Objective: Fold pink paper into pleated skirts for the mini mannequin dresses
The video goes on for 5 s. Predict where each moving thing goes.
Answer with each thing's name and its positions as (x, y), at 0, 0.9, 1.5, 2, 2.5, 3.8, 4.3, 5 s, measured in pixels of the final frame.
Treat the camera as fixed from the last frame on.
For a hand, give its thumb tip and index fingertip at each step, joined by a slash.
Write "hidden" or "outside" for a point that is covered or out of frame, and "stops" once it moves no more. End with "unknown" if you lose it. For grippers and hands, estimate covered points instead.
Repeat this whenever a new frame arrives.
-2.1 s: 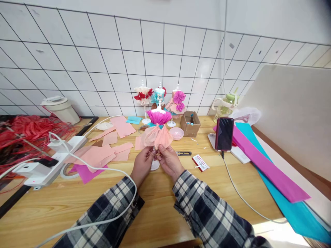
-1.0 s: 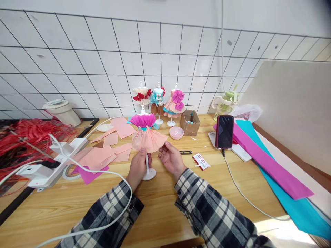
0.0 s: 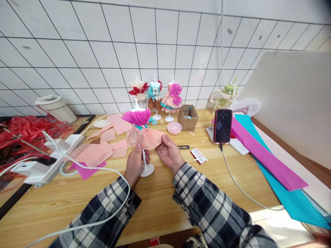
mini mannequin with magenta ruffled top: (139, 122) (132, 121) (126, 122) (136, 122) (131, 119) (138, 117) (139, 117) (143, 118)
pleated pink paper skirt piece: (152, 138) (151, 145) (152, 151) (153, 148) (152, 144) (140, 135) stops
left hand: (130, 143)/(139, 153) (132, 144)/(136, 154) (132, 145)/(128, 150) (140, 153)/(135, 152) (135, 149)/(132, 147) (134, 145)/(134, 150) stops
right hand: (153, 135)/(153, 133) (142, 145)/(141, 141) (145, 143)/(144, 136) (149, 140)/(149, 133) (150, 138)/(148, 133) (133, 123)/(134, 122) (136, 122)/(138, 122) (138, 124)/(135, 120)

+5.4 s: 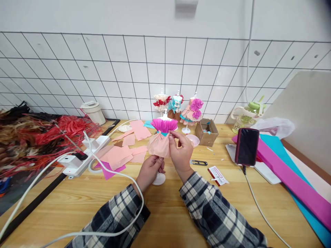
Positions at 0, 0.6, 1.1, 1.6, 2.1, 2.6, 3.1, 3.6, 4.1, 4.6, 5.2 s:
mini mannequin with magenta ruffled top: (164, 129) (160, 129) (160, 130) (166, 132) (151, 127) (155, 130) (144, 138) (150, 129) (166, 132) (172, 134) (173, 134)
pleated pink paper skirt piece: (162, 146) (165, 142) (160, 146) (167, 149) (154, 144) (153, 150) (152, 156) (160, 146) (169, 148) (176, 149) (176, 150)
left hand: (155, 156)/(153, 161) (155, 155)/(155, 159) (152, 154)/(155, 161) (153, 156)/(154, 165) (150, 152)/(150, 152) (148, 153)/(151, 150) (152, 156)/(151, 152) (150, 154)/(154, 154) (154, 158)/(155, 164) (156, 161)/(158, 161) (156, 161)/(158, 165)
right hand: (161, 136)/(160, 130) (150, 143)/(163, 131) (171, 145)/(166, 140) (166, 147)/(161, 146) (163, 150)/(161, 145) (147, 165)/(146, 156) (150, 162)/(150, 160) (149, 163)/(146, 162) (161, 156)/(163, 141) (159, 159)/(161, 144) (160, 159)/(160, 146)

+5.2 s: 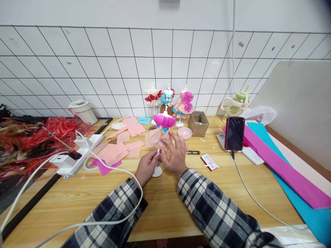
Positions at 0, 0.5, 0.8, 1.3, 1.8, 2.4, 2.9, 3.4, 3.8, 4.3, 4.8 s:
mini mannequin with magenta ruffled top: (164, 125) (151, 123) (137, 122) (153, 118) (177, 114) (176, 116) stops
pleated pink paper skirt piece: (167, 140) (157, 136) (150, 137) (161, 132) (182, 127) stops
flat pink paper square: (156, 142) (156, 142) (156, 142) (156, 142) (156, 142) (156, 142) (161, 151) (162, 153) (161, 150) stops
thin white tape roll: (154, 129) (154, 129) (154, 129) (154, 129) (154, 129) (154, 129) (154, 129) (154, 129) (154, 129) (154, 131) (145, 134)
left hand: (150, 153)/(152, 156) (145, 149)/(150, 149) (137, 146)/(142, 149) (147, 141)/(150, 143) (146, 151)/(145, 147) (144, 152)/(146, 151) (147, 156)/(147, 155) (149, 161)/(149, 152) (139, 148)/(141, 146) (138, 133)/(140, 129) (136, 141)/(138, 140)
right hand: (153, 150)/(152, 138) (155, 151)/(151, 143) (150, 149)/(148, 149) (148, 149)/(148, 150) (163, 140)/(162, 141) (166, 142)/(165, 140) (158, 160)/(150, 159) (155, 163)/(150, 163) (155, 163)/(150, 164) (155, 162)/(154, 161) (154, 163)/(153, 161)

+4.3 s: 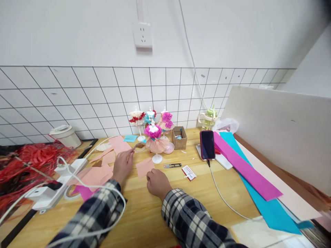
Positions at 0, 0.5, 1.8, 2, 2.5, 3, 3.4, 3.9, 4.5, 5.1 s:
thin white tape roll: (140, 147) (131, 150) (142, 188) (140, 186) (144, 177) (145, 178) (148, 182) (141, 183) (140, 173) (144, 172)
left hand: (124, 151)/(126, 147) (121, 160)/(124, 157) (127, 201)/(133, 198) (131, 199)/(137, 196) (131, 193)/(137, 190) (134, 194)/(138, 179) (130, 192)/(139, 192) (117, 171)/(129, 174) (132, 179)/(136, 178) (131, 183)/(135, 180)
right hand: (141, 177)/(140, 176) (140, 178)/(139, 176) (139, 192)/(134, 180) (133, 194)/(134, 167) (131, 189)/(135, 170) (137, 188)/(137, 166) (136, 186)/(141, 173) (141, 191)/(139, 195) (135, 187)/(135, 185) (136, 190)/(138, 194)

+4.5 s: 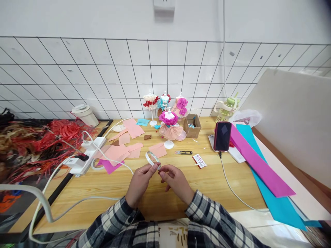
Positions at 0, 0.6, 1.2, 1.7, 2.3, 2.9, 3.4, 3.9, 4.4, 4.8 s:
thin white tape roll: (153, 159) (156, 158) (151, 162) (148, 157) (142, 154) (142, 154) (141, 155) (140, 149) (138, 150) (138, 152)
black thread snips: (185, 152) (185, 152) (185, 152) (185, 152) (184, 149) (188, 155) (185, 157) (170, 161) (163, 165) (164, 167)
left hand: (148, 164)/(151, 164) (146, 167)/(149, 165) (149, 175)/(147, 164) (148, 167)/(140, 155) (143, 169)/(137, 151) (144, 166)/(137, 150) (143, 166)/(135, 151) (142, 157)/(133, 142) (147, 160)/(134, 142) (147, 162)/(134, 143)
right hand: (150, 172)/(150, 170) (150, 174)/(152, 178) (151, 175)/(152, 178) (158, 166)/(154, 165) (173, 151)/(174, 151) (177, 148)/(179, 160) (173, 160)/(176, 142) (162, 163)/(157, 167) (155, 167)/(154, 173) (157, 167)/(155, 175)

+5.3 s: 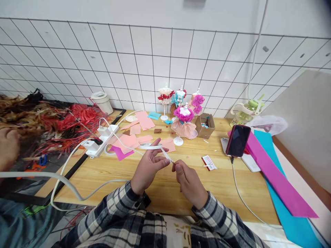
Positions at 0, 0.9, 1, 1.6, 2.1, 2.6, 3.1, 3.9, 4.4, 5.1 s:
black thread snips: (174, 164) (174, 168) (174, 168) (185, 166) (184, 167) (176, 171) (176, 172) (174, 173) (174, 173) (174, 170)
left hand: (159, 158)/(148, 136) (160, 163)/(149, 139) (161, 163)/(149, 139) (162, 164)/(151, 139) (163, 167)/(154, 142) (160, 164)/(150, 140) (162, 166)/(153, 140) (162, 169)/(151, 143) (163, 169)/(146, 140) (164, 169)/(150, 140)
right hand: (168, 164)/(163, 172) (165, 166)/(166, 176) (165, 165)/(166, 176) (166, 166)/(165, 164) (168, 166)/(167, 162) (170, 170)/(167, 178) (169, 170)/(168, 178) (164, 172)/(165, 178) (164, 171)/(165, 176) (165, 169)/(165, 176)

